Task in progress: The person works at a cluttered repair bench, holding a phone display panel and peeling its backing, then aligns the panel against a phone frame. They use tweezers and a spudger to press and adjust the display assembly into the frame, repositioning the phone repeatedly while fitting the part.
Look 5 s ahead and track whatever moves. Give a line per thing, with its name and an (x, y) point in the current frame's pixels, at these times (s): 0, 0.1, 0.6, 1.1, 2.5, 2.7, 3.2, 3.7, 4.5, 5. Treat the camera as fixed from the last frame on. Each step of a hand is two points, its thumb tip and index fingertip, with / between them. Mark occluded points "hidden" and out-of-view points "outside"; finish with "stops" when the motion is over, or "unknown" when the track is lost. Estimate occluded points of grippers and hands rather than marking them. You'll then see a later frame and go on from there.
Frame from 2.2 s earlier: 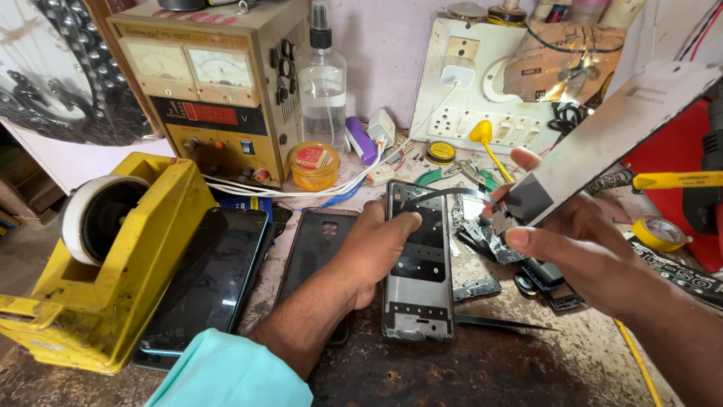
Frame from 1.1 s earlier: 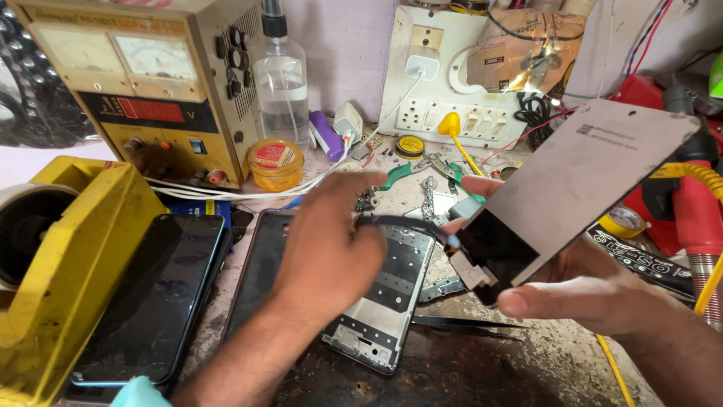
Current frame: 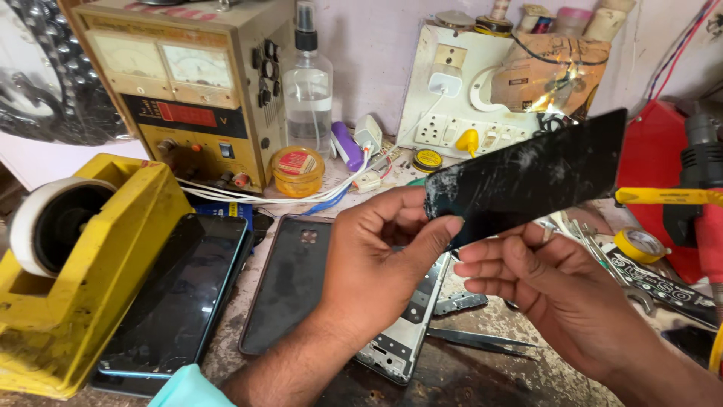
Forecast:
phone display panel with flex cable: (526, 179) (525, 182) (520, 169) (518, 193) (541, 187) (541, 182) (523, 200) (474, 217) (469, 254) (502, 233)
left hand: (451, 227)/(439, 212) (448, 226)/(438, 215) (429, 216)/(418, 213) (457, 242)/(445, 213) (447, 245)/(441, 231) (455, 242)/(441, 228) (494, 297)/(464, 208) (494, 304)/(458, 204) (413, 239)/(487, 259) (433, 337)/(458, 224)
right hand: (517, 241)/(490, 252) (505, 254)/(480, 253) (505, 252)/(488, 240) (528, 230)/(517, 242) (548, 234)/(544, 230) (546, 238)/(544, 233) (504, 262)/(504, 262) (479, 310)/(492, 275) (509, 250)/(529, 187) (552, 216)/(562, 179)

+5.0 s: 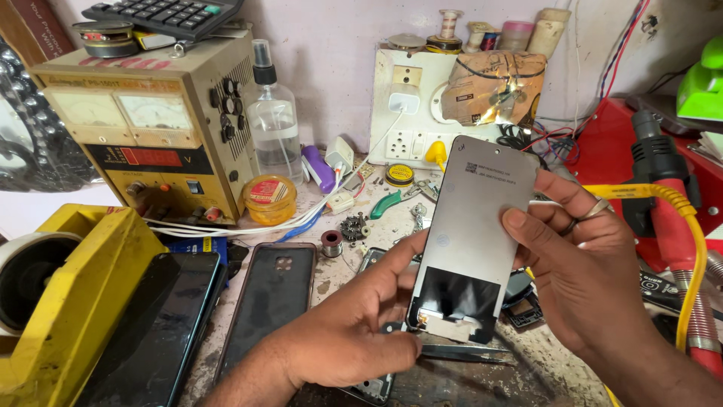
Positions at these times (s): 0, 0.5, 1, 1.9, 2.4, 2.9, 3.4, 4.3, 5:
phone display panel with flex cable: (474, 240) (458, 260) (479, 254) (505, 206) (495, 213) (492, 219) (496, 217) (486, 226) (490, 225)
left hand: (414, 351)/(431, 235) (443, 301)/(443, 276) (418, 265)/(417, 240) (366, 225)/(344, 192) (426, 264)/(427, 258) (409, 258)/(404, 257) (405, 265)/(410, 254) (405, 269)/(408, 263) (405, 268)/(408, 256)
right hand: (520, 218)/(526, 181) (505, 235)/(507, 195) (500, 236)/(496, 204) (539, 210)/(538, 193) (536, 218)/(522, 206) (547, 229)/(534, 207) (545, 218)/(535, 202) (536, 223)/(526, 205) (538, 230)/(534, 205)

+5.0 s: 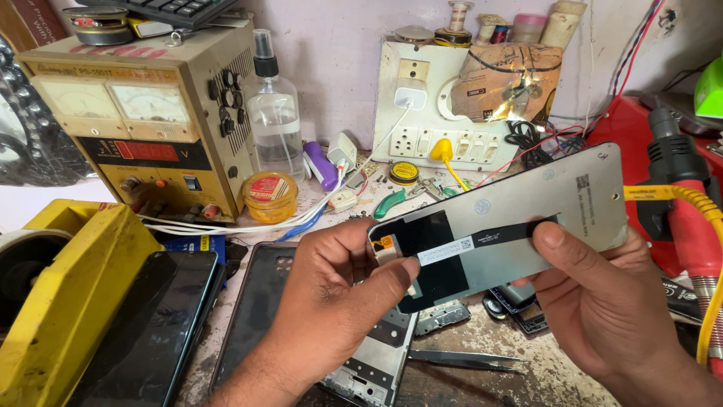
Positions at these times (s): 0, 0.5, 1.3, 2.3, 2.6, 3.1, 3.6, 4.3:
phone display panel with flex cable: (499, 226) (494, 227) (495, 230) (503, 225) (499, 226) (520, 201) (583, 252) outside
left hand: (410, 270)/(414, 257) (404, 265)/(408, 253) (403, 263)/(396, 264) (383, 265)/(408, 264) (386, 257)/(405, 262) (349, 209)/(349, 188) (359, 213)/(353, 207) (361, 208)/(359, 197)
right hand: (549, 232)/(546, 206) (544, 236)/(537, 212) (544, 236)/(537, 216) (561, 221)/(550, 198) (560, 216)/(541, 201) (562, 201)/(561, 181) (605, 276)/(584, 258) outside

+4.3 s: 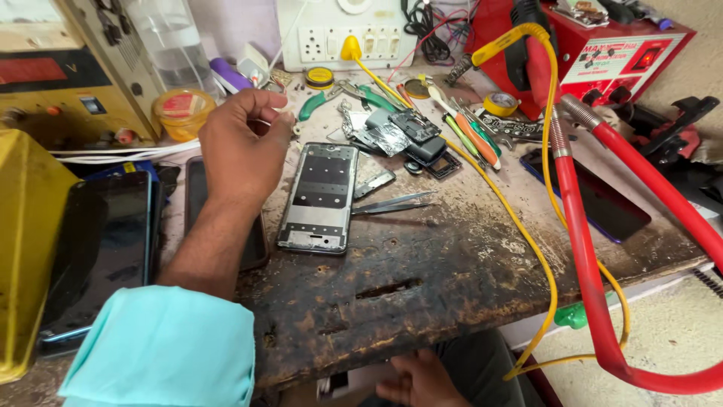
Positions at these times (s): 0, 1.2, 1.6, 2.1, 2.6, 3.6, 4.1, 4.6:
black and silver phone frame: (320, 197) (320, 197) (322, 176) (290, 102) (307, 109) (258, 104) (245, 107) (242, 104)
black metal tweezers: (391, 205) (391, 205) (391, 205) (391, 205) (391, 205) (376, 188) (363, 184) (374, 194)
left hand: (286, 116)/(281, 106) (320, 149)/(293, 144) (317, 160)/(291, 139) (259, 99)/(262, 107) (332, 153)/(259, 30) (304, 172)/(250, 75) (300, 166)/(237, 72) (298, 161)/(233, 71)
right hand: (377, 361)/(377, 351) (391, 179)/(384, 168) (368, 154)/(362, 148) (385, 138)/(362, 150) (398, 132)/(379, 132) (382, 209)/(396, 198) (368, 202)/(365, 192) (383, 206)/(389, 195)

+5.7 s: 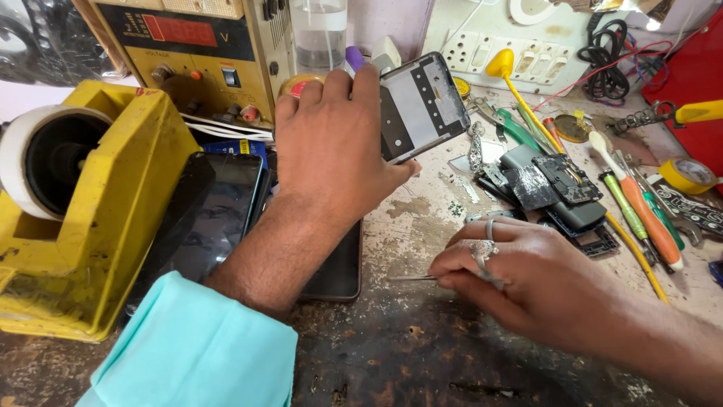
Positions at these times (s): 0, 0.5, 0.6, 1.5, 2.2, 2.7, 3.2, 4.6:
black and silver phone frame: (382, 124) (382, 126) (381, 126) (377, 129) (379, 133) (376, 135) (378, 136) (378, 179)
black metal tweezers: (443, 278) (411, 321) (426, 313) (458, 285) (460, 286) (443, 297) (508, 286) (542, 268)
left hand: (408, 172)/(362, 72) (411, 174)/(364, 79) (411, 173)/(366, 78) (407, 177)/(363, 85) (408, 180)/(365, 87) (405, 182)/(363, 96) (404, 186)/(366, 97) (389, 235)/(401, 140)
right hand: (443, 287)/(436, 278) (412, 340)/(422, 337) (428, 331)/(431, 320) (468, 291)/(457, 284) (467, 289)/(458, 282) (451, 316)/(443, 297) (508, 297)/(515, 283) (447, 186)/(470, 166)

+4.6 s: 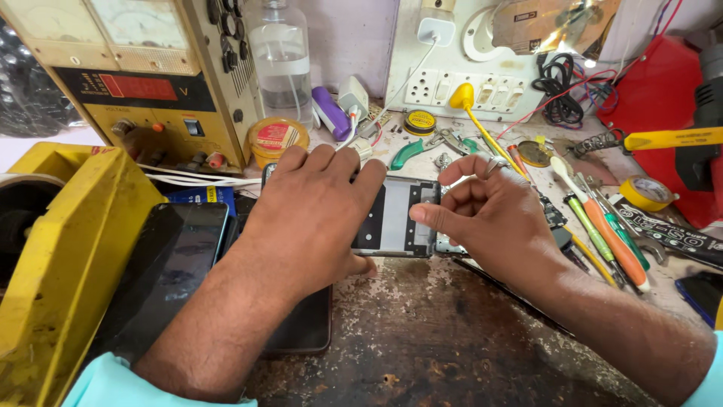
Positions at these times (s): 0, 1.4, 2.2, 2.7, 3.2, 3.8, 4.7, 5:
black and silver phone frame: (352, 213) (368, 224) (370, 219) (354, 192) (357, 202) (368, 198) (338, 239) (335, 263)
black metal tweezers: (514, 295) (514, 295) (514, 295) (514, 295) (514, 295) (514, 295) (521, 288) (527, 262)
left hand: (367, 269)/(371, 175) (362, 282)/(396, 170) (352, 252)/(382, 183) (351, 245)/(368, 139) (360, 255)/(371, 150) (371, 249)/(371, 156) (350, 308)/(347, 208) (356, 334)/(353, 226)
right hand: (422, 215)/(443, 193) (454, 234)/(454, 188) (458, 230)/(470, 214) (444, 296)/(439, 285) (438, 288)/(423, 289) (446, 229)/(469, 194) (531, 306)/(546, 267) (520, 272)/(540, 258)

